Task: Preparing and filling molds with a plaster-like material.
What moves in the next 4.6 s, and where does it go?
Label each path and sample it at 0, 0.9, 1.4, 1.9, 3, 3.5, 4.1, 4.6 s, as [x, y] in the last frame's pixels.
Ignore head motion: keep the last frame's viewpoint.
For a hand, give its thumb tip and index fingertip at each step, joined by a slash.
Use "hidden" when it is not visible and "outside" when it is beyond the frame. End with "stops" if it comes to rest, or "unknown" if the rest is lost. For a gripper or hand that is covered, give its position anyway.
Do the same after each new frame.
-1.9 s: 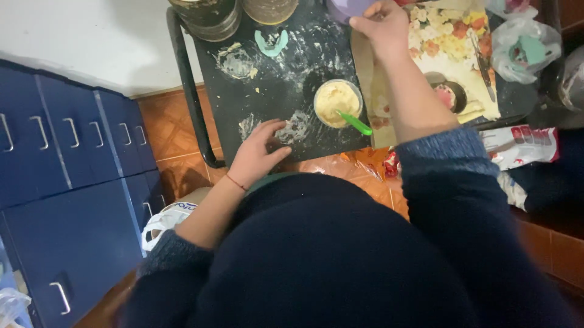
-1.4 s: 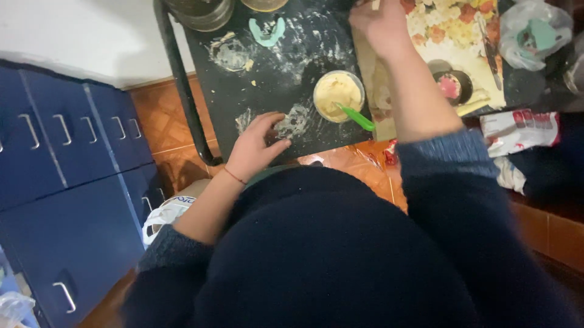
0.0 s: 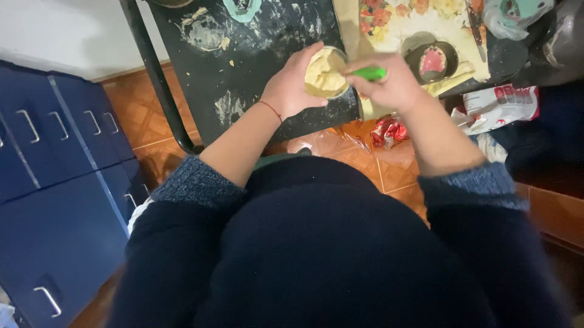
clear cup of yellow plaster: [327, 72] [326, 73] [337, 80] [351, 89] [338, 67] [349, 67] [365, 68] [385, 68]
green mixing spatula: [360, 72] [358, 57] [358, 76] [352, 64] [361, 78] [365, 79] hidden hidden
left hand: [323, 106]/[320, 43] [314, 109]/[316, 37] [313, 91]/[326, 53] [330, 67]/[350, 49] [313, 47]/[334, 31] [322, 46]/[345, 40] [339, 44]/[363, 40] [360, 47]/[383, 42]
right hand: [347, 80]/[344, 74] [344, 61]/[347, 49] [371, 84]/[367, 71] [385, 67]/[370, 58] [373, 89]/[385, 86] [381, 87]/[386, 83] [404, 84]/[413, 83] [424, 77]/[431, 74]

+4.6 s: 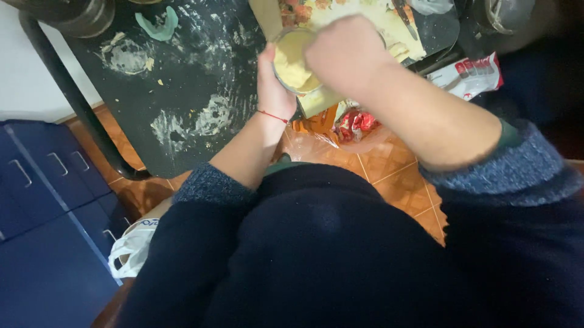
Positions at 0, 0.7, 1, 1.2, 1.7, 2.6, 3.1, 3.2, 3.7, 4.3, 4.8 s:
clear cup of yellow plaster: [297, 61] [302, 59] [300, 53] [288, 54] [288, 50] [343, 54] [332, 36] [330, 33] [334, 41] [336, 44] [337, 44]
green mixing spatula: hidden [338, 55] [337, 61] [341, 71] [323, 71] [350, 22] [360, 43] [347, 48] [345, 29] [348, 36] [348, 56]
left hand: [267, 47]/[291, 38] [267, 40]/[301, 35] [263, 29]/[298, 28] [253, 31]/[281, 29] [254, 28]/[279, 25] [319, 37]/[335, 19] [308, 20]/[312, 10] [305, 22]/[308, 4] [302, 29]/[321, 19] [308, 32]/[326, 24] [311, 28]/[331, 21]
right hand: [326, 59]/[333, 55] [353, 65]/[358, 53] [346, 71]/[328, 59] [360, 86]/[345, 69] [337, 72]/[347, 91] [382, 15]/[371, 8] [369, 47]/[380, 48] [352, 55]/[366, 52] [368, 34]/[373, 33] [385, 59]/[377, 42] [383, 58]/[380, 55]

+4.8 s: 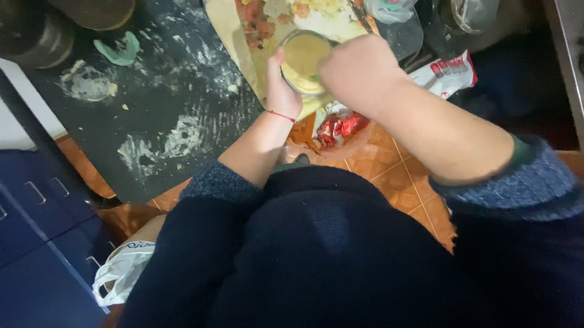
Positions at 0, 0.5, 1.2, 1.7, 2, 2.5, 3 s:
green mixing spatula: [316, 77] [329, 51] [317, 62] [322, 69] [322, 67] [331, 52] [329, 44]
right hand: [351, 78]/[348, 74] [349, 68]/[349, 62] [367, 84]/[355, 65] [342, 60]/[350, 60] [343, 61]/[352, 58] [340, 59]/[352, 55] [335, 55]/[352, 48]

